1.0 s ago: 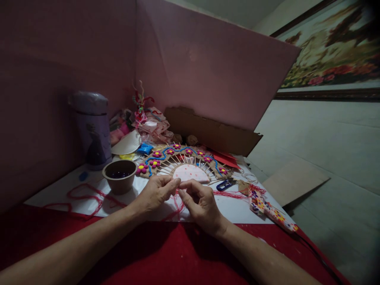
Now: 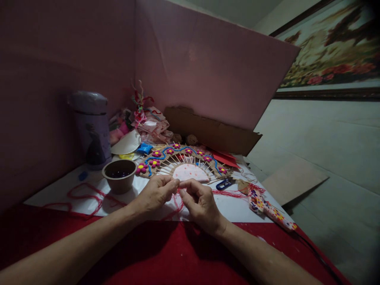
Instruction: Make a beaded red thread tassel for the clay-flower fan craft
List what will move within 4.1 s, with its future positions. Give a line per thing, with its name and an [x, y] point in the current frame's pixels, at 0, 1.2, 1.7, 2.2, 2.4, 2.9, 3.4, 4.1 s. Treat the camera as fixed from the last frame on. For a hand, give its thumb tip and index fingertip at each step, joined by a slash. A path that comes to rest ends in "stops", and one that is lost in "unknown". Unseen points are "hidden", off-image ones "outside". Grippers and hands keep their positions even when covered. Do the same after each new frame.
left hand: [184, 179]/[173, 193] [175, 172]/[174, 179] unknown
right hand: [181, 192]/[178, 190] [186, 182]/[187, 188] [190, 179]/[191, 185] [191, 179]/[191, 185] [192, 179]/[191, 184] [185, 186]/[183, 189] stops

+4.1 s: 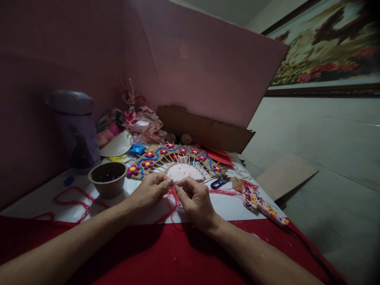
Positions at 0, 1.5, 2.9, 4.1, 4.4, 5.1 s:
left hand: [177, 178]/[167, 190] [178, 183]/[171, 187] [173, 172]/[171, 190] [168, 170]/[165, 174] [170, 177]/[173, 175] [169, 177]/[172, 176]

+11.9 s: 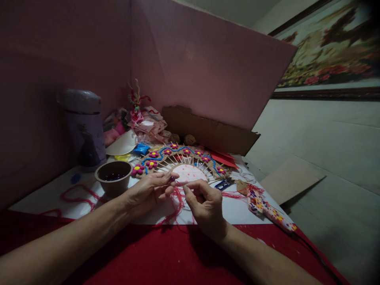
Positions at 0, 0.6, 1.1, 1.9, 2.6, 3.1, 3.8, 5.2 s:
purple bead: [172, 179] [172, 180] [173, 179] [174, 180] [175, 181] [175, 181] [177, 183] [179, 186]
left hand: [173, 176]/[178, 175] [175, 177]/[177, 178] [175, 179]/[174, 178] [176, 178]/[174, 179] [176, 179]/[177, 178] [177, 181]/[178, 180] [180, 182]/[180, 183] [182, 183]/[180, 183]

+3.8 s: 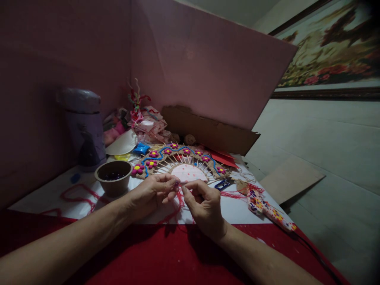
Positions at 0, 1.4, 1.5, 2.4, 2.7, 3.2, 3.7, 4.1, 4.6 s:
red thread bundle: [180, 202] [180, 202] [180, 202] [176, 209] [176, 209] [177, 203] stops
left hand: [180, 182]/[180, 183] [182, 183]/[179, 183] [181, 183]/[179, 183] [180, 186]/[178, 177] [180, 181]/[179, 181] [181, 181]/[176, 187] [174, 173]/[171, 181] [180, 178]/[176, 185] [178, 175]/[175, 181]
right hand: [184, 190]/[183, 195] [182, 191]/[181, 194] [181, 191]/[181, 194] [178, 193]/[178, 189] [178, 192]/[177, 190] [179, 189]/[179, 190] [179, 189]/[179, 190] [178, 190]/[179, 190] [178, 188]/[176, 192]

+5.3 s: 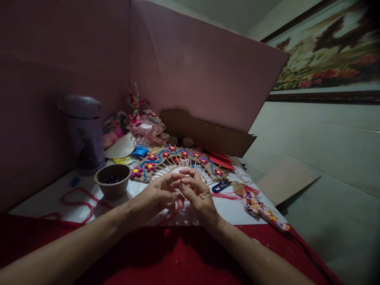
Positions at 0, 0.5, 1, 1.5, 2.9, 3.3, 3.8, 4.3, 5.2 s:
red thread bundle: [178, 203] [179, 198] [177, 194] [175, 195] [180, 196] [178, 198] [175, 196] stops
purple bead: hidden [186, 176] [205, 167] [195, 162] hidden hidden hidden hidden hidden
left hand: [185, 198]/[190, 178] [182, 182]/[178, 190] [177, 179]/[171, 189] [175, 175]/[175, 173] [181, 181]/[178, 186] [182, 180]/[178, 189] [173, 172]/[172, 176] [167, 160]/[168, 164] [164, 158]/[163, 160]
right hand: [181, 183]/[175, 185] [190, 169]/[184, 173] [207, 158]/[207, 160] [195, 163]/[191, 167] [180, 174]/[181, 182] [184, 174]/[184, 177] [198, 162]/[189, 173] [177, 186]/[179, 191] [201, 162]/[200, 168]

